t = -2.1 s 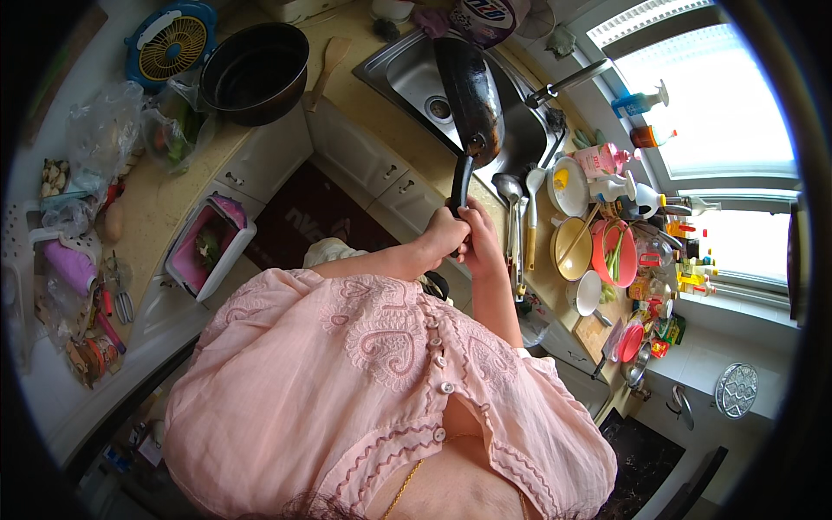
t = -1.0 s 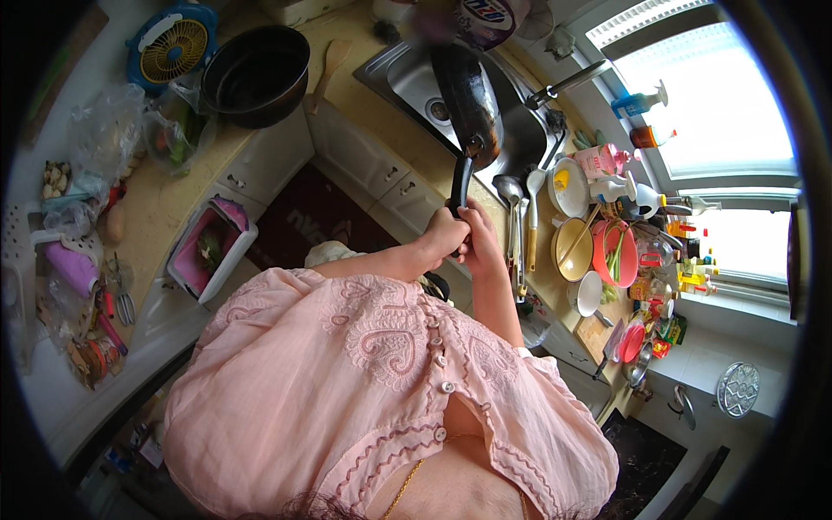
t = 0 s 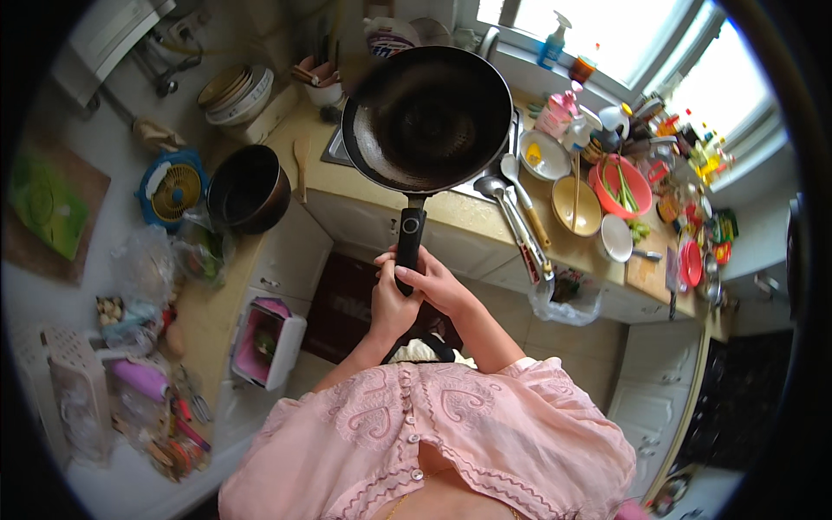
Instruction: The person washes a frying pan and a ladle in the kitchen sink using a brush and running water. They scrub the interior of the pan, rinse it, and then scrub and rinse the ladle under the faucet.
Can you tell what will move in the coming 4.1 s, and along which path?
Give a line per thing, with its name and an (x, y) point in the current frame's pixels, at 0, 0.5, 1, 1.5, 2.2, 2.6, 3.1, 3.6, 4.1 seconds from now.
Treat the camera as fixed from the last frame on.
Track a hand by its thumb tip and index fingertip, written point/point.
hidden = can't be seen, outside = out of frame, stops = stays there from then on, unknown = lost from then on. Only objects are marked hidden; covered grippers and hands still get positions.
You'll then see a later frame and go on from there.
black frying pan: (426, 121) (572, 232) (678, 387) (696, 422) (727, 383) (733, 374) stops
left hand: (425, 283)/(404, 255) (449, 349)/(454, 322) (590, 416)/(605, 397) (649, 421)/(658, 408) (701, 383)/(703, 373) (710, 378)/(713, 369) (706, 375)/(712, 365) (710, 347)/(707, 349) (668, 340)/(662, 348)
right hand: (400, 270)/(391, 251) (450, 338)/(453, 313) (601, 407)/(602, 391) (664, 414)/(662, 405) (709, 376)/(708, 371) (717, 372)/(716, 368) (715, 366)/(712, 362) (706, 372)/(702, 364) (686, 327)/(682, 327)

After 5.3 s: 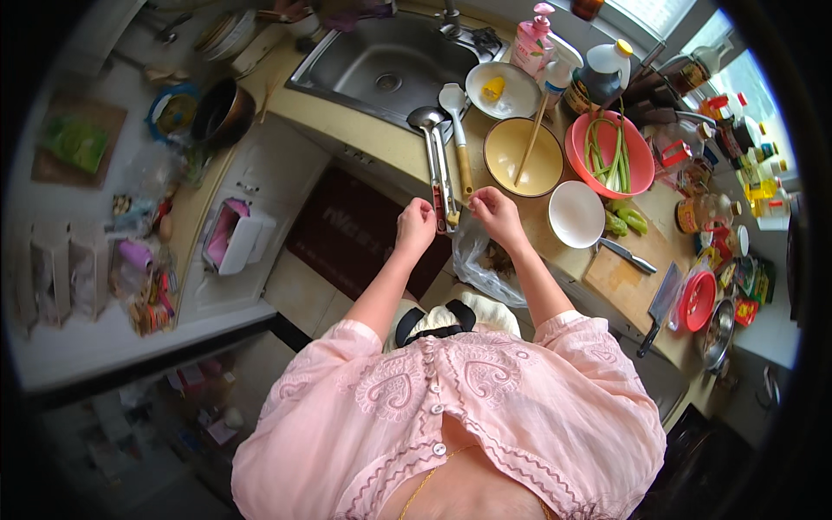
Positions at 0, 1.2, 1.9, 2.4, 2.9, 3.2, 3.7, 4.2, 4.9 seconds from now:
steel ladle: (429, 140) (391, 72) (396, 58) (404, 53) (418, 68) (424, 70) (436, 77) (417, 77) (401, 82)
white dish brush with wooden handle: (459, 127) (444, 81) (421, 24) (411, 28) (413, 86) (437, 84) (447, 104) (446, 102) (429, 107)
left hand: (432, 211)/(425, 208) (370, 117)/(380, 114) (410, 78)/(408, 76) (426, 64)/(428, 63) (397, 74)/(406, 91) (406, 82)/(410, 88) (436, 69)/(421, 88) (398, 84)/(398, 92) (384, 96)/(385, 103)
right hand: (473, 200)/(473, 198) (450, 116)/(461, 108) (455, 33)/(456, 37) (449, 41)/(450, 40) (420, 101)/(424, 94) (434, 101)/(444, 95) (438, 112)/(448, 110) (441, 114)/(448, 113) (424, 112)/(427, 115)

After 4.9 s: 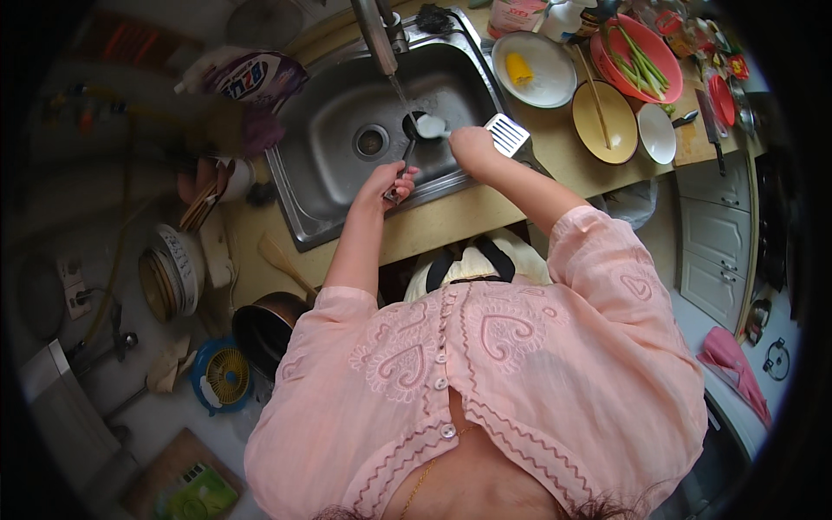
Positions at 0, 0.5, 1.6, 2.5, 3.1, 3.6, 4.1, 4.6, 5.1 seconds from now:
steel ladle: (413, 138) (422, 135) (410, 140) (417, 126) (428, 125) (428, 131) (422, 119) (433, 97) (413, 112)
white dish brush with wooden handle: (443, 131) (446, 117) (425, 145) (431, 137) (434, 119) (429, 125) (435, 133) (453, 109) (448, 120)
left hand: (403, 164)/(414, 169) (410, 160)/(421, 165) (404, 165)/(413, 171) (405, 160)/(412, 167) (407, 152)/(418, 157) (407, 159)/(418, 165) (403, 120)/(412, 144) (399, 112)/(396, 104) (386, 131)/(380, 123)
right hand: (455, 143)/(456, 142) (460, 133)/(461, 134) (442, 163)/(441, 160) (460, 148)/(458, 149) (453, 135)/(449, 125) (451, 141)/(447, 130) (455, 159)/(454, 146) (475, 143)/(473, 124) (470, 138)/(467, 132)

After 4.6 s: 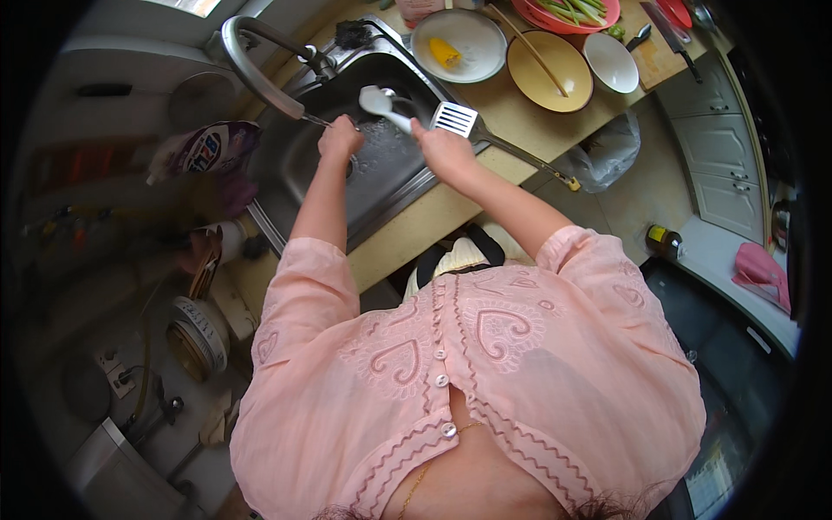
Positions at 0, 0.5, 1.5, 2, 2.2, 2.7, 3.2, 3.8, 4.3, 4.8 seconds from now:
steel ladle: (380, 109) (366, 130) (372, 133) (368, 170) (367, 175) (377, 169) (363, 161) (366, 151) (368, 161) (347, 181)
white dish brush with wooden handle: (395, 117) (396, 128) (400, 121) (404, 132) (397, 144) (395, 133) (406, 134) (366, 110) (284, 116) (329, 120)
left hand: (352, 135)/(349, 128) (346, 157)/(340, 151) (349, 169)/(346, 160) (344, 221)/(341, 209) (343, 228)/(340, 216) (344, 209)/(346, 198) (343, 217)/(339, 204) (367, 186)/(373, 187) (369, 190)/(381, 181) (360, 218)/(368, 213)
right hand: (427, 142)/(421, 124) (421, 139)/(418, 133) (427, 135)/(425, 135) (421, 137)/(421, 139) (412, 147)/(416, 147) (425, 137)/(417, 138) (419, 141)/(422, 144) (401, 118)/(404, 110) (318, 82)/(316, 82) (364, 119)/(357, 110)

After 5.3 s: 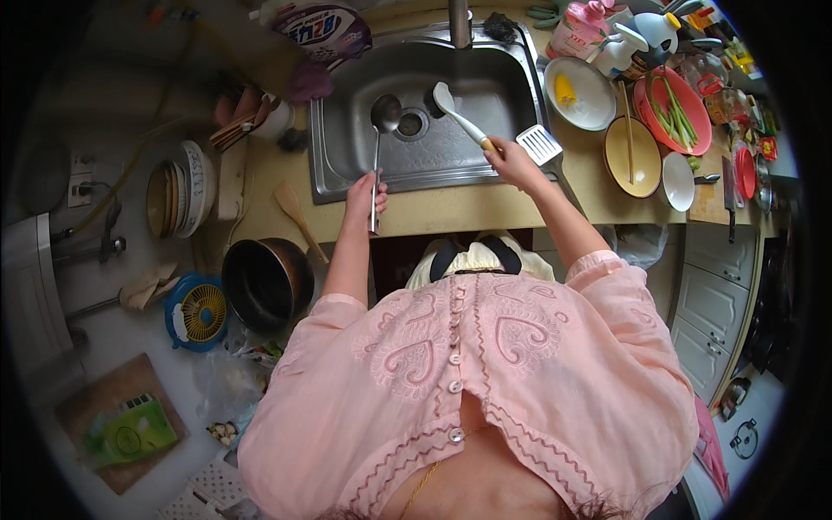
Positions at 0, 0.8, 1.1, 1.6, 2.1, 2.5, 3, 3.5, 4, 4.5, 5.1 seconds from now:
steel ladle: (381, 130) (355, 173) (354, 180) (352, 180) hidden hidden hidden hidden hidden hidden hidden
white dish brush with wooden handle: (465, 123) (457, 155) (459, 157) (448, 158) (470, 149) (562, 95) (588, 62) stops
left hand: (370, 174)/(378, 171) (361, 235)/(350, 227) (363, 242)/(351, 239) (355, 239)/(343, 237) (396, 134)/(398, 127) (572, 14)/(582, 7) outside stops
right hand: (483, 156)/(483, 144) (477, 185)/(479, 175) (480, 187)/(481, 179) (469, 188)/(471, 179) (483, 172)/(482, 161) (571, 127)/(557, 129) (598, 96)/(579, 96) stops

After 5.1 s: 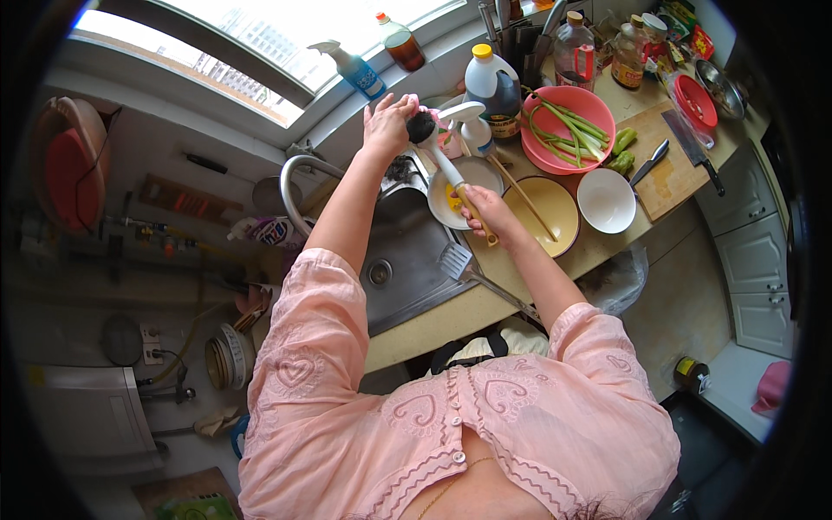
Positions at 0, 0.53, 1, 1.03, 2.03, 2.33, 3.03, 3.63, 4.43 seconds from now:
steel ladle: hidden hidden hidden hidden (346, 333) (347, 328) (376, 291) (383, 283) (385, 284)
white dish brush with wooden handle: (445, 164) (443, 165) (442, 166) (441, 166) (382, 307) (375, 310) (403, 287) (408, 280) (413, 285)
left hand: (395, 127)/(415, 105) (396, 126)/(415, 105) (394, 126)/(415, 104) (393, 126)/(415, 104) (382, 382)/(354, 380) (372, 379)/(362, 376) (376, 333)/(388, 335) (385, 328)/(395, 331) (387, 327)/(396, 331)

